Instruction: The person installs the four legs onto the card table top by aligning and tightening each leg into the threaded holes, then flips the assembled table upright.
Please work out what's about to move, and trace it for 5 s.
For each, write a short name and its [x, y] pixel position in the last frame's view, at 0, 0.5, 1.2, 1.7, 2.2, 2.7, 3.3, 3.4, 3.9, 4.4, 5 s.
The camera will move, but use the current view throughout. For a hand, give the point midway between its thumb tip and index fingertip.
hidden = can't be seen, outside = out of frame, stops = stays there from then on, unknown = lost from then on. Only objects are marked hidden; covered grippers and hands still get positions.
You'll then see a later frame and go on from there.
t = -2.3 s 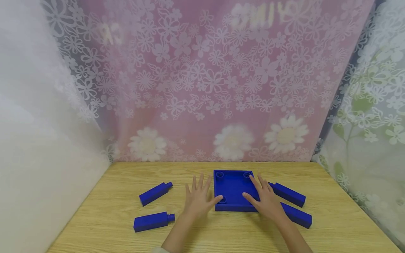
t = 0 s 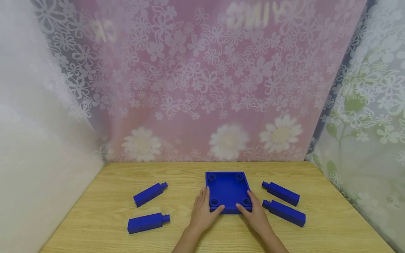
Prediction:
blue square table top: [228, 192] [224, 195] [219, 199] [216, 202] [215, 205] stops

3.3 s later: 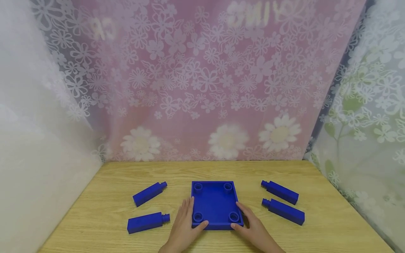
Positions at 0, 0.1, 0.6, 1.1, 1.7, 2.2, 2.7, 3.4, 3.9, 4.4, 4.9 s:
blue table leg: [147, 222] [147, 222] [147, 222] [147, 221] [147, 221] [147, 220] [150, 219] [157, 202] [165, 187] [175, 177] [180, 171]
left hand: [204, 207] [204, 206] [169, 206] [153, 219] [151, 219] [151, 217] [152, 214] [160, 198] [168, 184] [176, 174] [181, 167]

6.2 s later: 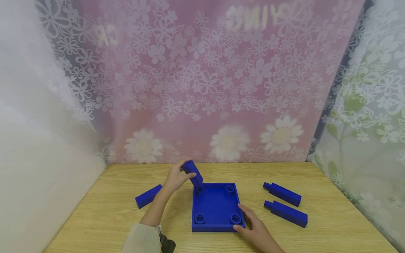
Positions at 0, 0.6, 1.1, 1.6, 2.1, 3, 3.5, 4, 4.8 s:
left hand: [199, 165] [202, 167] [205, 168] [207, 167] [204, 164] [207, 164] [206, 164] [206, 164] [208, 165]

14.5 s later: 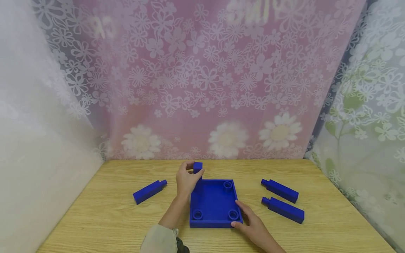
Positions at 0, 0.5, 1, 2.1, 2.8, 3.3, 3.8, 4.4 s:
left hand: [204, 165] [204, 165] [184, 164] [150, 186] [152, 191] [151, 192] [153, 191] [157, 191]

